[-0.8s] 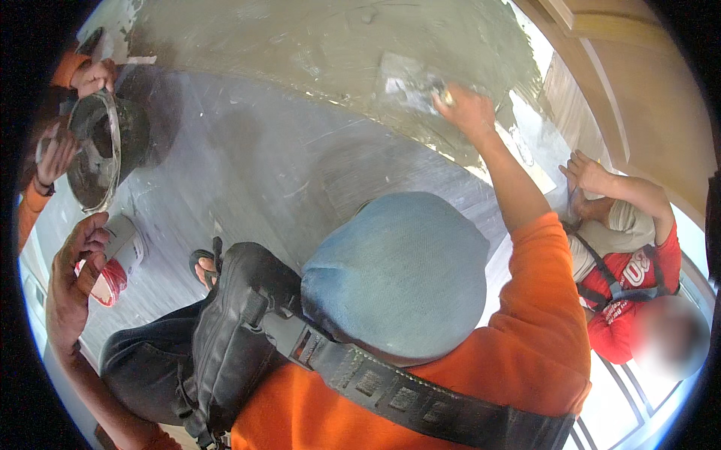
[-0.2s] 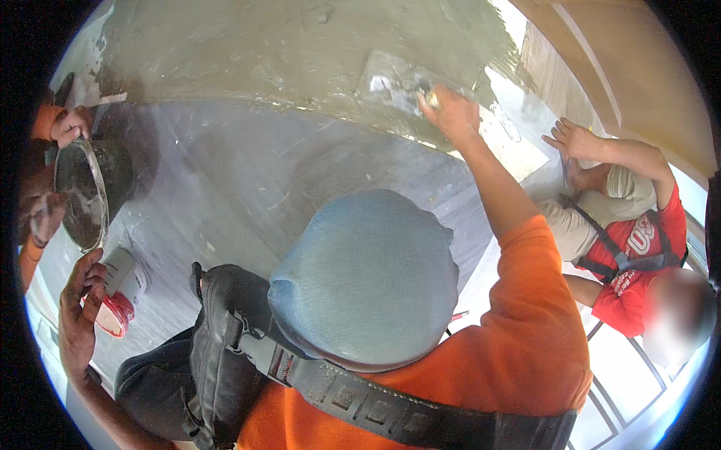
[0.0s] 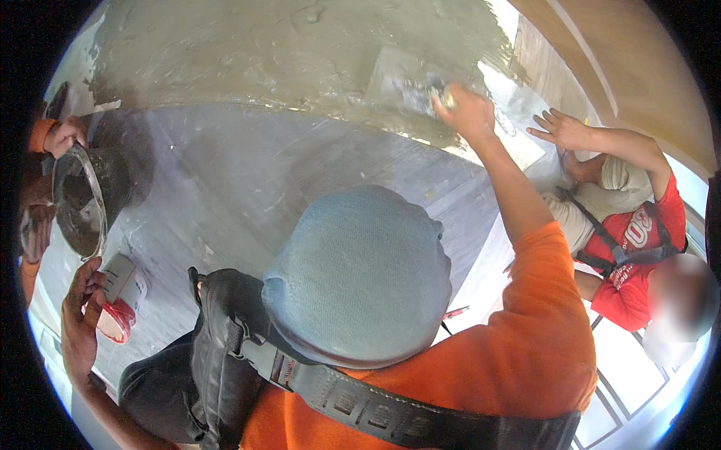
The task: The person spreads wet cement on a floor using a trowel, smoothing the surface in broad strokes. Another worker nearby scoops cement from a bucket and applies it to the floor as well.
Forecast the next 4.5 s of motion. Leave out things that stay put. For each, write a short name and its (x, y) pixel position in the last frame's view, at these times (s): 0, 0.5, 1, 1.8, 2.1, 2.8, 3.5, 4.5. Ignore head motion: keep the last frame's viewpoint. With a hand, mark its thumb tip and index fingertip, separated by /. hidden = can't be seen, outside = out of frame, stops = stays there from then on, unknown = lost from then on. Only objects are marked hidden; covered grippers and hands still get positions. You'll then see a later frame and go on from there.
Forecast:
metal finishing trowel: (412, 88) (353, 78) (388, 1) (227, 60) (307, 46) (346, 13) (273, 25) (286, 21)
left hand: (99, 292)/(96, 261) (100, 303)/(95, 273) (104, 313)/(98, 283) (104, 314)/(98, 286) (105, 313)/(98, 283) (109, 325)/(99, 294) stops
right hand: (428, 100)/(449, 96) (373, 81)/(389, 70) outside (216, 38)/(237, 25) (306, 41)/(318, 27) outside (261, 10)/(279, 9) (274, 6)/outside

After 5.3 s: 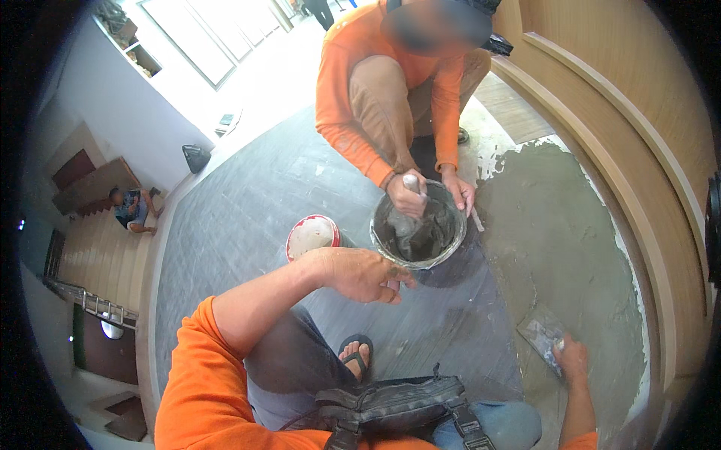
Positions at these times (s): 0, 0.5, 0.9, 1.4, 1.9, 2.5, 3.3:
metal finishing trowel: (548, 341) (578, 309) (547, 307) (570, 308) (562, 312) (562, 344) (530, 365)
left hand: (396, 300)/(410, 282) (400, 303)/(413, 282) (375, 284)/(391, 269) (376, 276)/(388, 262) (405, 288)/(413, 275) (410, 345)/(414, 337) (489, 278)/(497, 281)
right hand: (556, 347)/(566, 338) (583, 313)/(594, 305) (554, 293)/(557, 294) (575, 294)/(583, 296) (566, 309)/(576, 305) (545, 357)/(552, 352) (513, 376)/(527, 370)

